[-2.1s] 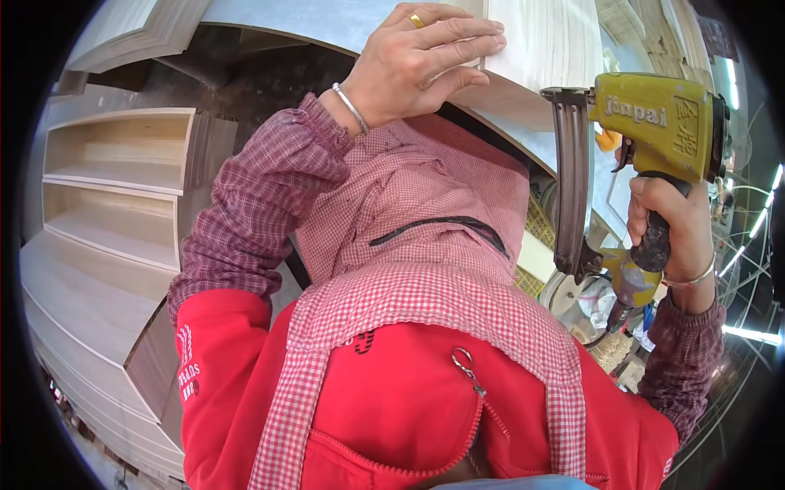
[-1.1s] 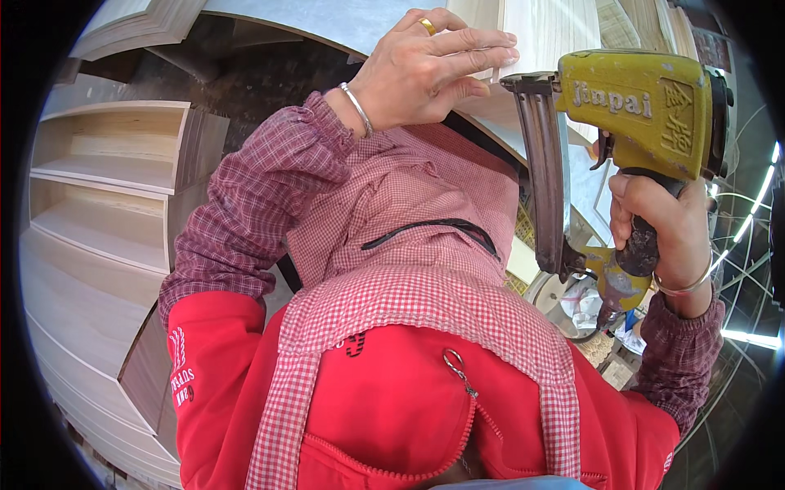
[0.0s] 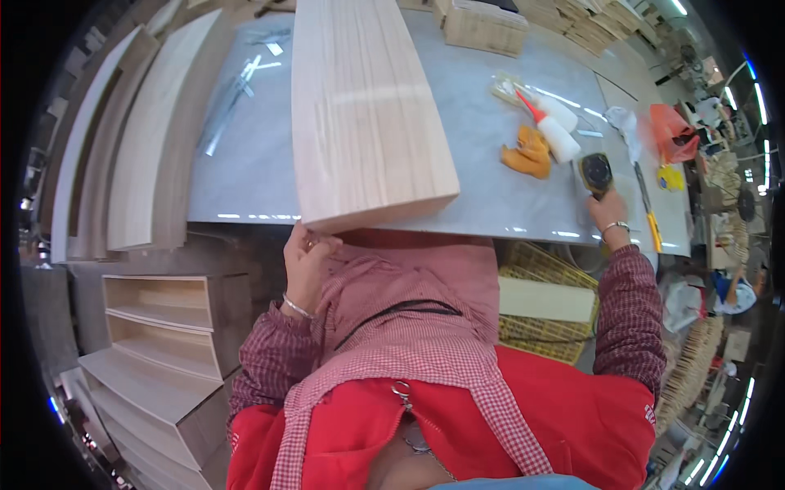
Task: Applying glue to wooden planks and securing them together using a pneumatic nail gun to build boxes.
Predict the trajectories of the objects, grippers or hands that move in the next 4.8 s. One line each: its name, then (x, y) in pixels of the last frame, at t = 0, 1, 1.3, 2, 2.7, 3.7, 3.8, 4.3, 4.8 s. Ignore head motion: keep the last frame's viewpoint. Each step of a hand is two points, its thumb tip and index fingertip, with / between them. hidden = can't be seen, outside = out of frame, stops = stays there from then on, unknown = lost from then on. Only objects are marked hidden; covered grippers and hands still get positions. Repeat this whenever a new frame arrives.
yellow pneumatic nail gun: (596, 175) (596, 197) stops
long open wooden box: (362, 110) (277, 155) (293, 128) (333, 167) (424, 163) (403, 125) (407, 120) (421, 115) (416, 140)
left hand: (326, 246)/(322, 220) (202, 291)/(205, 280) (214, 320)/(227, 308) (172, 321)/(191, 305) (224, 66)/(247, 86) (399, 271)/(396, 236) (413, 262)/(404, 231) (405, 261)/(407, 241) (370, 217)/(361, 202)
right hand: (590, 198)/(600, 191) (438, 39)/(437, 26) (390, 22)/(389, 13) (495, 120)/(489, 110) (540, 320)/(542, 297) (542, 195)/(540, 172) (534, 179)/(534, 157) (499, 232)/(496, 218) (482, 194)/(482, 183)

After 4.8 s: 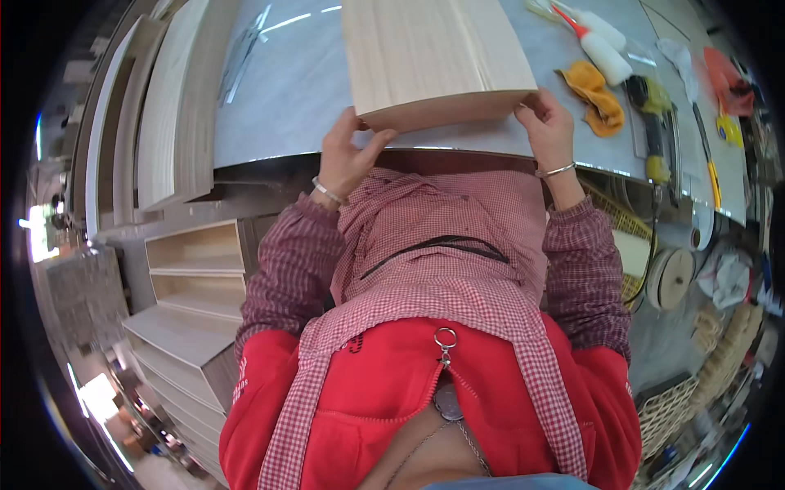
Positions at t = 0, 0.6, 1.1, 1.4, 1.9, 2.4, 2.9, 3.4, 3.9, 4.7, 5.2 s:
left hand: (394, 136)/(383, 122) (379, 114)/(361, 84) (370, 111)/(358, 85) (376, 110)/(362, 85) (373, 109)/(360, 84) (370, 112)/(354, 86) (368, 113)/(360, 91) (454, 99)/(472, 71) (451, 97)/(476, 68) (444, 94)/(469, 67) (443, 95)/(470, 68)

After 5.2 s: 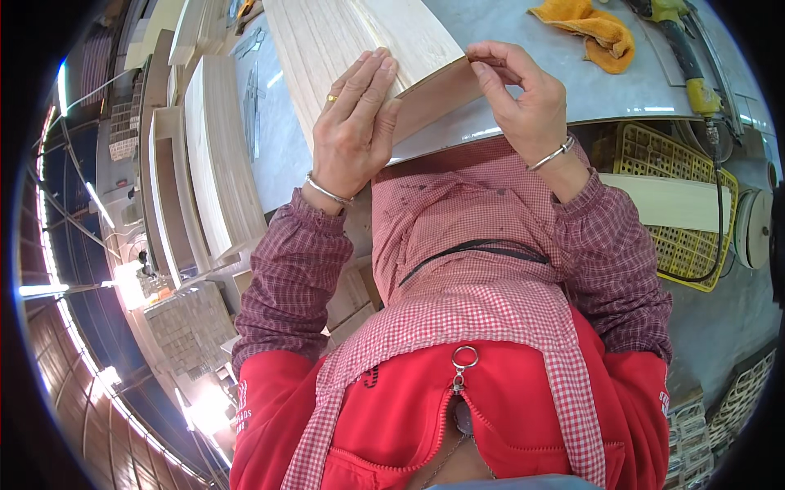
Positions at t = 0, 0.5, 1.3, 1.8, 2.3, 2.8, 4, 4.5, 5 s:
yellow pneumatic nail gun: (681, 43) (681, 43) (681, 43) (681, 43) (681, 43) (681, 43) (645, 55) (574, 71) (566, 62)
long open wooden box: (362, 51) (362, 54) (363, 55) (356, 63) (359, 72) (366, 66) (357, 86) (354, 90) (356, 93)
left hand: (395, 101)/(401, 64) (395, 101)/(399, 65) (395, 103)/(399, 65) (392, 104)/(396, 69) (391, 107)/(395, 71) (391, 104)/(396, 70) (406, 82)/(393, 58) stops
right hand: (479, 68)/(474, 49) (480, 70)/(473, 55) (484, 72)/(472, 50) (456, 69)/(438, 53) (452, 71)/(433, 57) (491, 77)/(479, 51) (655, 95)/(650, 80) (584, 122)/(576, 89) (585, 128)/(593, 123)

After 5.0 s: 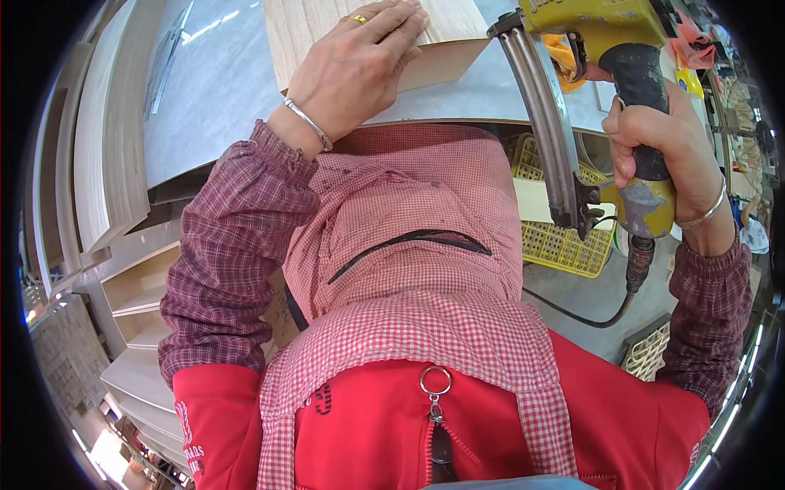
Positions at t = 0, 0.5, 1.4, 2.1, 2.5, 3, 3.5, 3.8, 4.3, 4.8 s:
yellow pneumatic nail gun: (607, 80) (609, 73) (583, 61) (591, 67) (580, 62) (572, 46) (560, 49) (556, 47) (561, 49) (568, 51)
long open wooden box: (368, 31) (369, 32) (366, 20) (382, 25) (378, 31) (393, 13) (378, 20) (379, 22) (381, 23) (385, 20)
left hand: (426, 37)/(442, 9) (425, 37)/(438, 9) (430, 34)/outside (356, 60)/(365, 30) (355, 68)/(343, 36) (368, 50)/(358, 17) (360, 53)/(342, 36) (357, 65)/(345, 67) (357, 61)/(350, 70) (352, 60)/(350, 71)
right hand: (617, 121)/(615, 120) (629, 113)/(622, 110) (610, 105)/(602, 102) (609, 118)/(584, 97) (604, 111)/(586, 94) (600, 102)/(575, 70) (588, 111)/(568, 85) (589, 113)/(569, 86) (595, 114)/(580, 86) (599, 115)/(583, 87)

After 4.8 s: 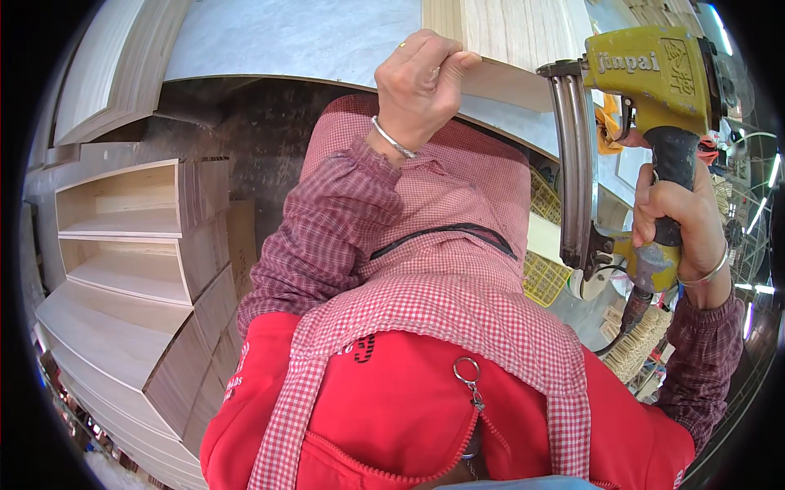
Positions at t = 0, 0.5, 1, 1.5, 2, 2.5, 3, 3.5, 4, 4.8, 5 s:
yellow pneumatic nail gun: (642, 147) (641, 149) (641, 125) (637, 122) (665, 168) (626, 175) (613, 144) (621, 143) (625, 165) stops
long open wooden box: (513, 39) (521, 38) (534, 19) (535, 17) (508, 7) outside outside hidden hidden hidden hidden
left hand: (463, 53)/(455, 62) (482, 10)/(470, 24) (495, 8)/(479, 17) (500, 13)/(489, 19) (466, 20)/(466, 29) outside outside unknown
right hand: (647, 197)/(641, 174) (652, 197)/(644, 178) (644, 195)/(636, 171) (644, 193)/(628, 149) (650, 205)/(652, 196) (618, 204)/(633, 187) (608, 168)/(629, 157) (626, 165)/(643, 153) (562, 113)/(565, 89) (521, 117)/(516, 102) (512, 121)/(507, 106)

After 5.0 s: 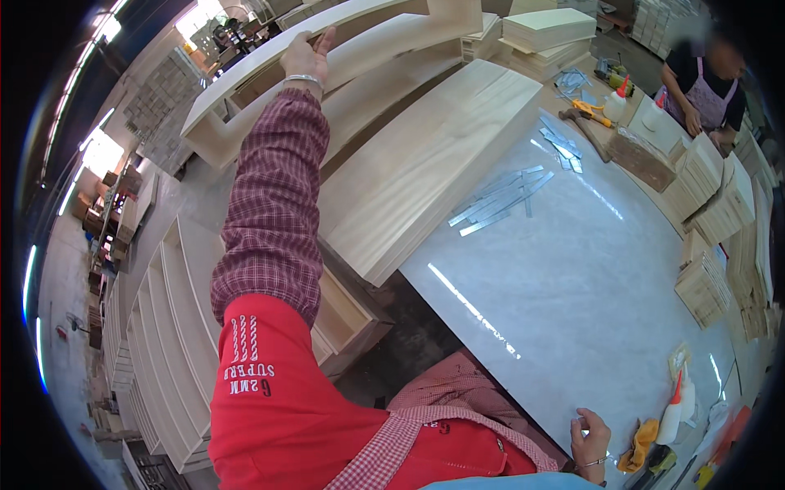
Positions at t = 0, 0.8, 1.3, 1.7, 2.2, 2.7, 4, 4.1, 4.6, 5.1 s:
long open wooden box: (319, 59) (339, 53) stops
long wooden plank: (423, 157) (423, 157) (417, 156) (448, 167) (605, 254) (617, 270) stops
small wooden plank: (698, 294) (698, 294) (698, 294) (698, 294) (698, 294) (698, 294) (657, 352) (655, 355) (609, 406) (590, 417)
left hand: (297, 33)/(305, 40) (345, 176)/(333, 162) (319, 206)/(308, 204) (351, 240)/(352, 226) (501, 313)/(506, 285) (624, 307)/(626, 281) (620, 365)/(631, 369) (608, 366)/(617, 373) (576, 387)/(579, 382) (534, 314)/(531, 302)
right hand: (577, 424)/(582, 411) (539, 405)/(543, 389) (396, 265)/(408, 252) (456, 273)/(461, 259) (576, 358)/(580, 341) (689, 345)/(695, 335) (624, 378)/(640, 369) (617, 385)/(631, 379) (631, 432)/(642, 423) (600, 448)/(603, 444)

